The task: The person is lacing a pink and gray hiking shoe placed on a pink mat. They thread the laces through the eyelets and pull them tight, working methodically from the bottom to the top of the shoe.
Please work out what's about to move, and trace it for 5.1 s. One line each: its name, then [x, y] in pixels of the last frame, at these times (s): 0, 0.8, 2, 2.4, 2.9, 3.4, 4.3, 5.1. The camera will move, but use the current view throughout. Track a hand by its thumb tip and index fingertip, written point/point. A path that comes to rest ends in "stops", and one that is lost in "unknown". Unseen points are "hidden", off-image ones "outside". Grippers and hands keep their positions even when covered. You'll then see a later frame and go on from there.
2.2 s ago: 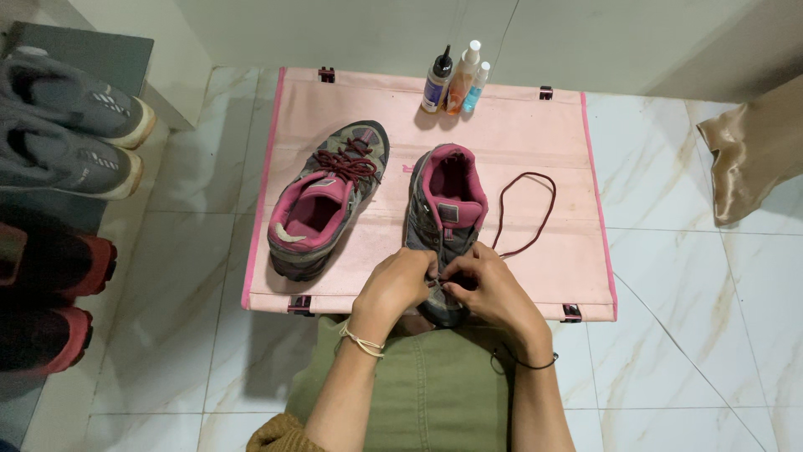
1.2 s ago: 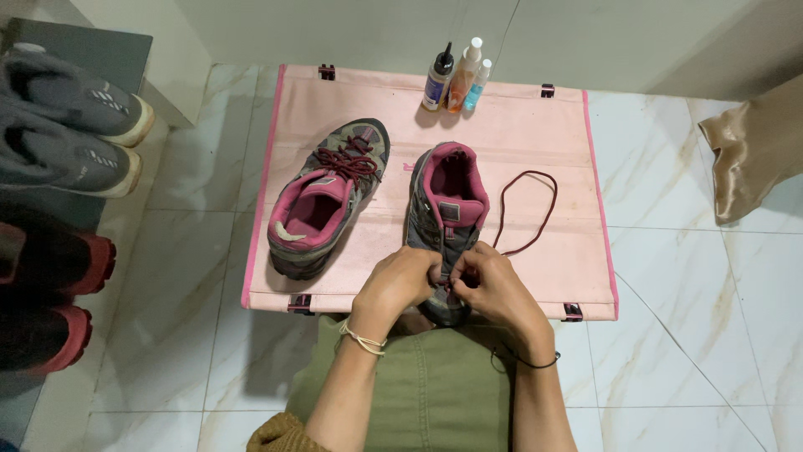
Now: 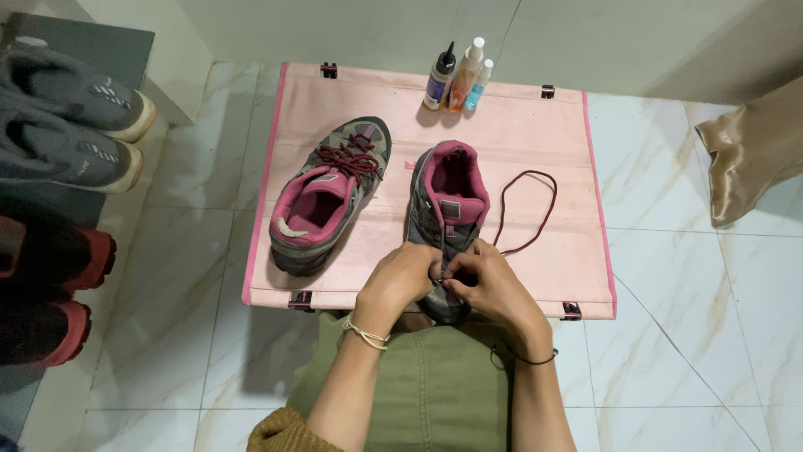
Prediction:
dark red shoelace: [497, 240] [500, 230] [507, 224] [498, 245] stops
left hand: [418, 278]/[435, 283] [456, 265]/[463, 239] [466, 276]/[471, 218] [414, 237]/[411, 229] [443, 279]/[445, 276] [443, 286]/[448, 288] [446, 291]/[451, 292] [439, 291]/[453, 284]
right hand: [449, 285]/[449, 279] [455, 256]/[455, 248] [470, 256]/[471, 238] [465, 279]/[467, 274] [459, 292]/[469, 287] [464, 299]/[468, 285] [461, 295]/[470, 290] [460, 293]/[469, 288]

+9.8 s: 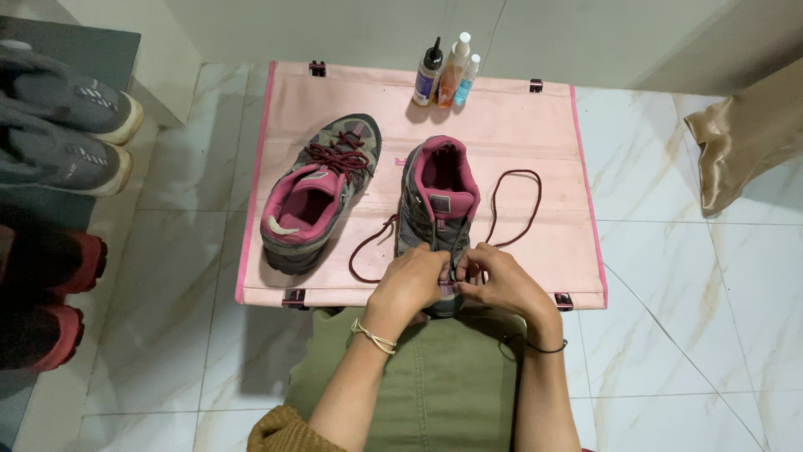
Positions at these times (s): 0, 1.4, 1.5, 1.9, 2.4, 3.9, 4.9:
left hand: [429, 288]/[445, 276] [426, 287]/[445, 271] [424, 286]/[445, 271] [427, 288]/[446, 274] [426, 289]/[447, 271] [427, 276]/[430, 269] [422, 271]/[422, 258]
right hand: [459, 290]/[463, 280] [454, 287]/[463, 285] [456, 286]/[465, 285] [453, 287]/[459, 277] [459, 289]/[462, 278] [460, 282]/[447, 276] [458, 291]/[466, 283]

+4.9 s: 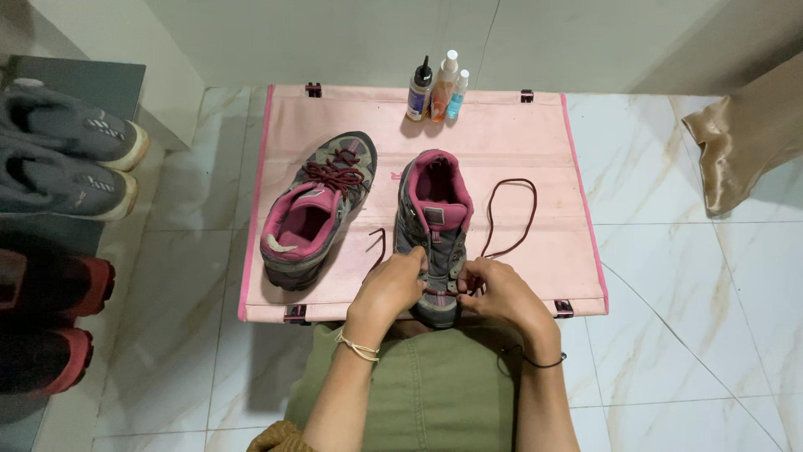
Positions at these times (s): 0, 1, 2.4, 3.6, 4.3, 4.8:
left hand: [421, 282]/[420, 269] [424, 291]/[426, 267] [426, 286]/[439, 295] [428, 288]/[438, 294] [429, 288]/[438, 292] [429, 286]/[439, 282]

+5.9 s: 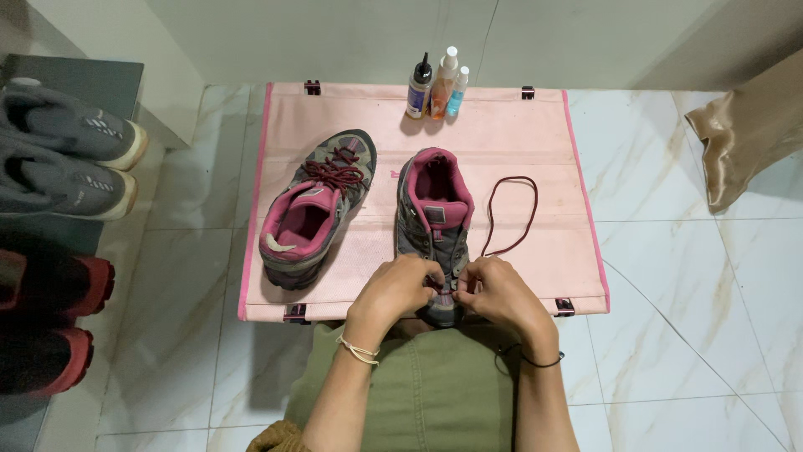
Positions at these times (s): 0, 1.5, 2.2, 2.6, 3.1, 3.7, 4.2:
right hand: [455, 299]/[465, 296] [448, 300]/[454, 296] [449, 300]/[460, 301] [443, 301]/[448, 295] [447, 298]/[454, 294] [447, 299]/[452, 293] [451, 299]/[460, 299]

